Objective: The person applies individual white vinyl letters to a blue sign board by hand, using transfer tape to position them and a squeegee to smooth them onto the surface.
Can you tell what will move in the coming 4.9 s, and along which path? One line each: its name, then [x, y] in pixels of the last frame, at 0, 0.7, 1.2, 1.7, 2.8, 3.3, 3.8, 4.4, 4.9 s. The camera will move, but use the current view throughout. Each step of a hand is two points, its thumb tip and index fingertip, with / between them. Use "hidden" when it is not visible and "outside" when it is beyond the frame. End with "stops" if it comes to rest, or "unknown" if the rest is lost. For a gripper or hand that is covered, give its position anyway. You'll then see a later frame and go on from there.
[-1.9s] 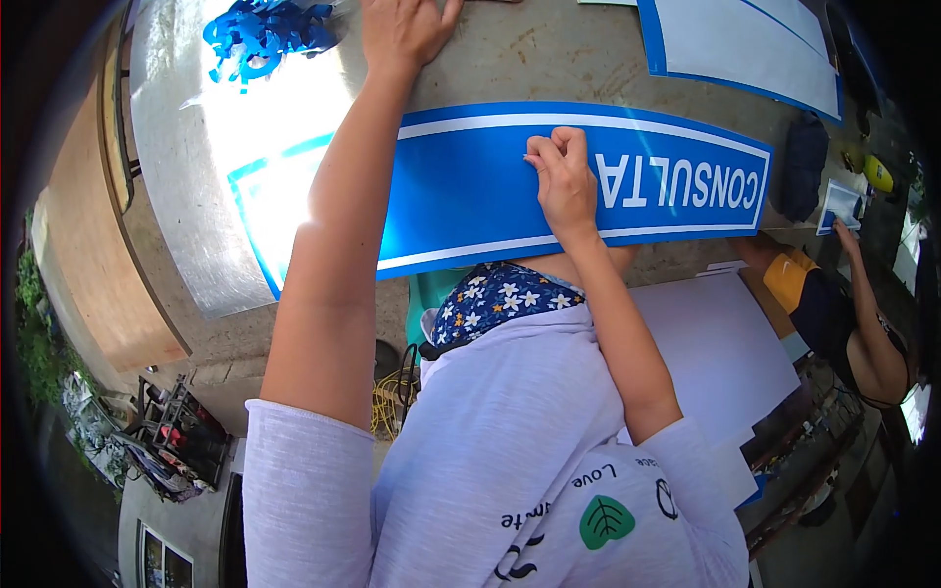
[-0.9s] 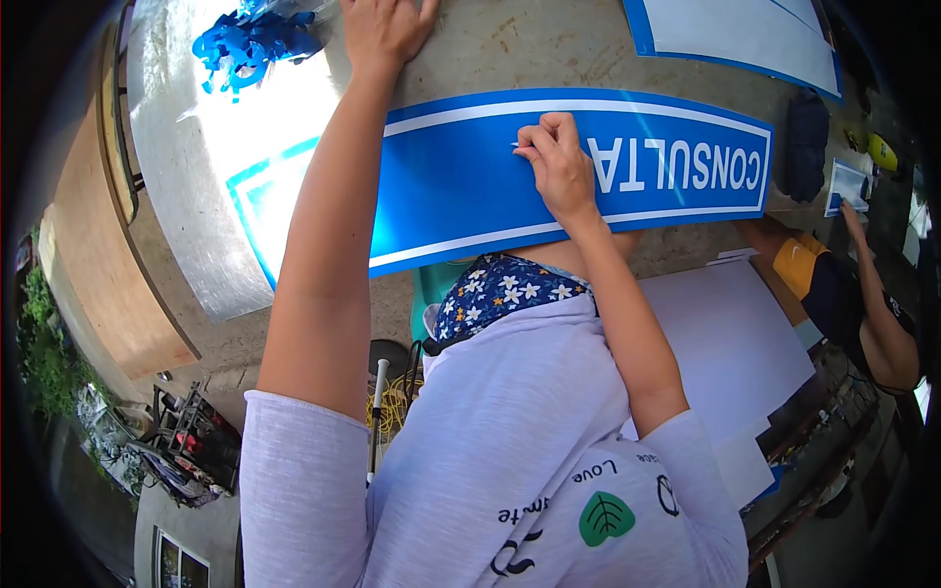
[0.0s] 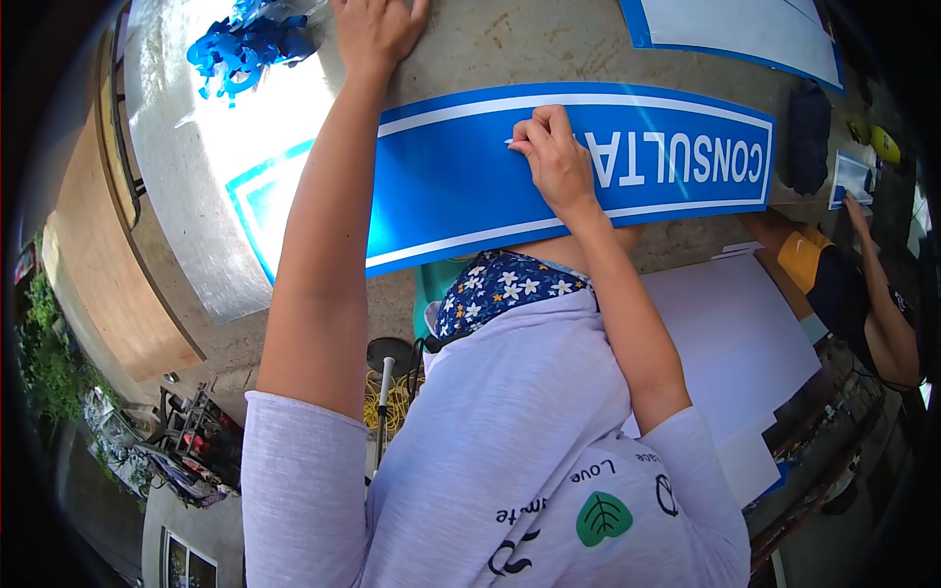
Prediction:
blue vinyl letter O cutout: [516, 148] [513, 170] [526, 188] [528, 163] [553, 191] [643, 146] [556, 207] [206, 49] [214, 36]
right hand: [511, 143]/[521, 141] [523, 172]/[534, 171] [525, 192]/[538, 192] [531, 164]/[547, 156] [601, 158]/[566, 162] [687, 173]/[644, 159] [663, 250]/[631, 212] [618, 241]/[616, 212] [602, 220]/[601, 201]

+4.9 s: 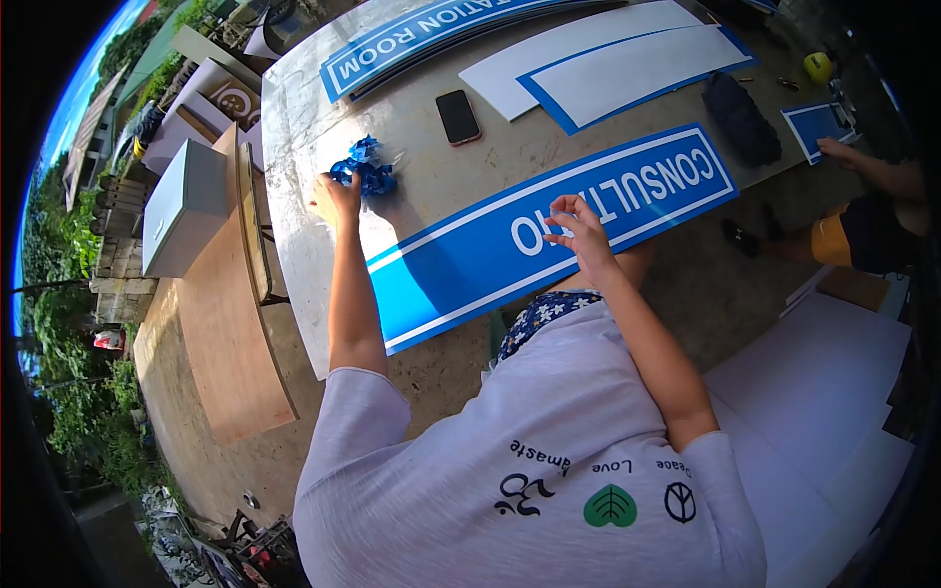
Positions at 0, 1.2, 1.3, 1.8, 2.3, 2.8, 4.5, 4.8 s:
left hand: [356, 173]/[329, 177] [361, 167]/[344, 154] [406, 171]/[396, 149] [441, 156]/[422, 138] stops
right hand: [554, 211]/[553, 205] [559, 214]/[555, 214] [555, 218]/[552, 216] [526, 227]/[525, 222] [506, 232]/[505, 224] stops

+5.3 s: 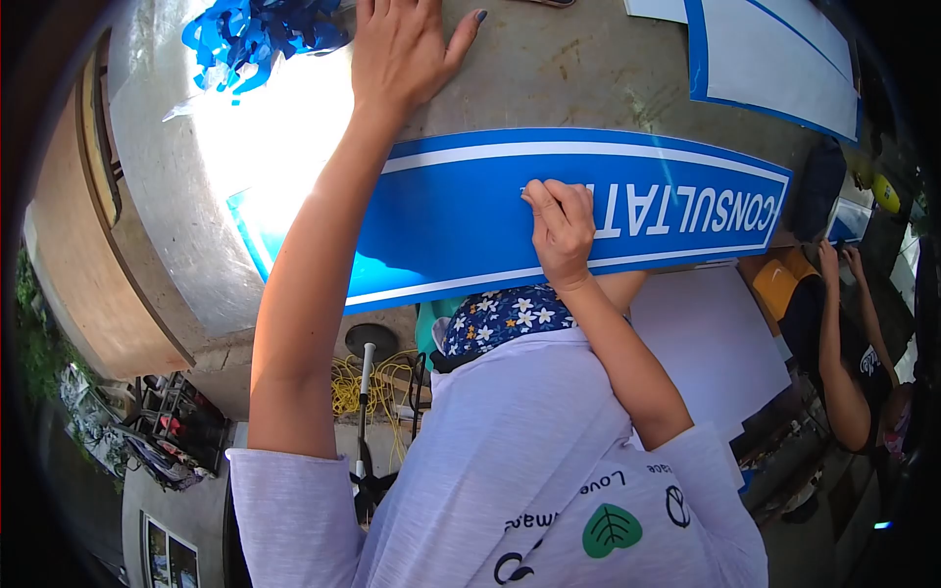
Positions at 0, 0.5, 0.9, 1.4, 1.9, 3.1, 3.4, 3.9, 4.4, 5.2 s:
blue vinyl letter N cutout: hidden hidden hidden [527, 200] [546, 244] [523, 220] [521, 222] [512, 224] [513, 223] [503, 201]
left hand: [474, 10]/outside [472, 10]/outside [474, 10]/outside [471, 7]/outside [488, 59]/[493, 40] [520, 224]/[515, 218] [523, 242]/[510, 227] [514, 241]/[526, 228] [517, 230]/[519, 226] [504, 207]/[508, 199]
right hand: [526, 196]/[530, 183] [526, 194]/[535, 185] [523, 189]/[529, 179] [526, 205]/[533, 203] [544, 240]/[553, 235] [528, 259]/[540, 239] [528, 256]/[540, 237] [531, 261]/[540, 240] [533, 264]/[542, 246] [535, 264]/[543, 248]

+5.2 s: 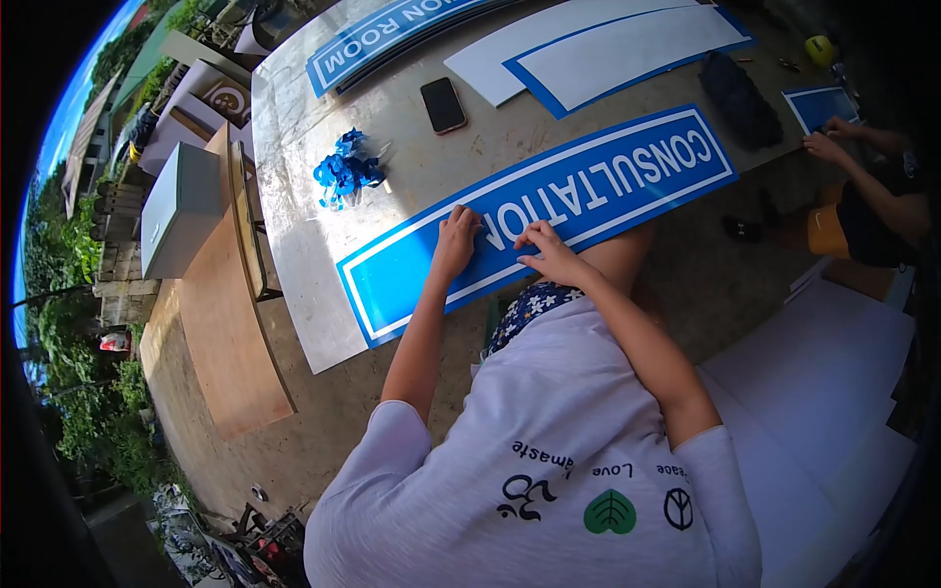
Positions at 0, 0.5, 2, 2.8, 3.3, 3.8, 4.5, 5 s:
blue vinyl letter N cutout: [478, 225] [460, 223] [467, 229] [464, 233] [473, 247] [476, 236] [471, 250] [477, 251]
left hand: [481, 228]/[480, 222] [459, 218]/[460, 222] [473, 229]/[467, 229] [473, 236]/[468, 238] [480, 254]/[474, 243] [471, 250]/[470, 238] [460, 255]/[451, 240] [461, 253]/[461, 243]
right hand: [520, 261]/[518, 247] [519, 262]/[518, 247] [520, 261]/[519, 247] [522, 259]/[519, 245] [503, 236]/[504, 230] [474, 225]/[481, 221] [488, 244]/[488, 240] [491, 249]/[488, 248]

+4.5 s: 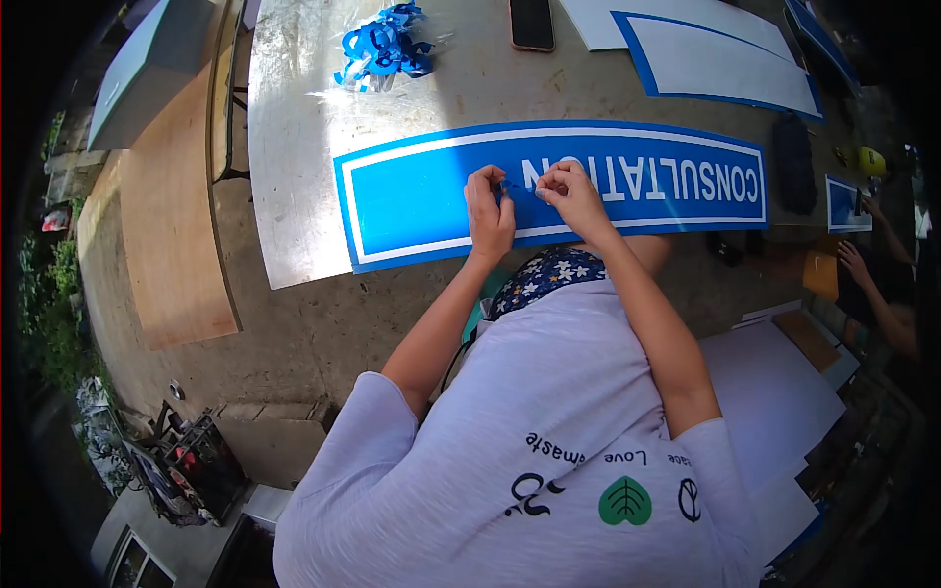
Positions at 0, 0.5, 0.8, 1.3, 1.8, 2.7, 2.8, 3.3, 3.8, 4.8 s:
blue vinyl letter N cutout: [519, 193] [531, 199] [549, 177] [410, 58] [366, 34] [356, 50] hidden hidden hidden hidden
left hand: [506, 195]/[501, 174] [513, 195]/[515, 184] [542, 179]/[544, 169] [433, 62]/[420, 51] [384, 41]/[360, 31] [392, 59]/[319, 46] [396, 68]/[329, 52] [366, 74]/[294, 73] [330, 176]/[305, 195] [333, 170]/[330, 197]
right hand: [537, 193]/[539, 188] [548, 203]/[542, 199] [574, 191]/[562, 178] [599, 191]/[606, 156] [593, 198]/[604, 170] [593, 204]/[591, 184] [594, 204]/[592, 184] [606, 201]/[604, 186] [688, 230]/[692, 230] [706, 226]/[697, 220]

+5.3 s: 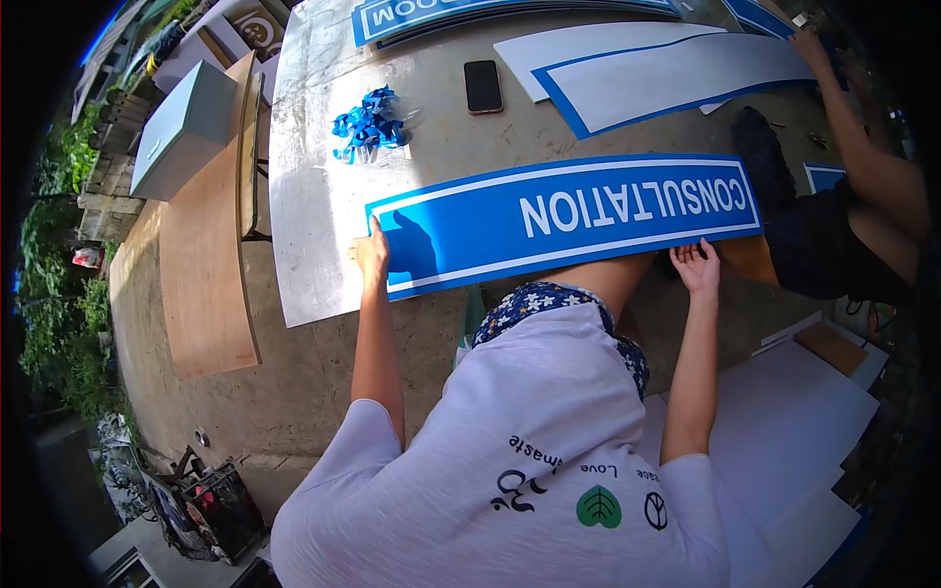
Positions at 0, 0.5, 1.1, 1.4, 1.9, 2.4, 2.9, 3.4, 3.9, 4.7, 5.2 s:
left hand: [373, 214]/[353, 246] [405, 219]/[379, 237] [450, 109]/[429, 96] stops
right hand: [700, 237]/[691, 235] [710, 232]/[697, 237] [556, 221]/[556, 211] [522, 209]/[525, 201] stops

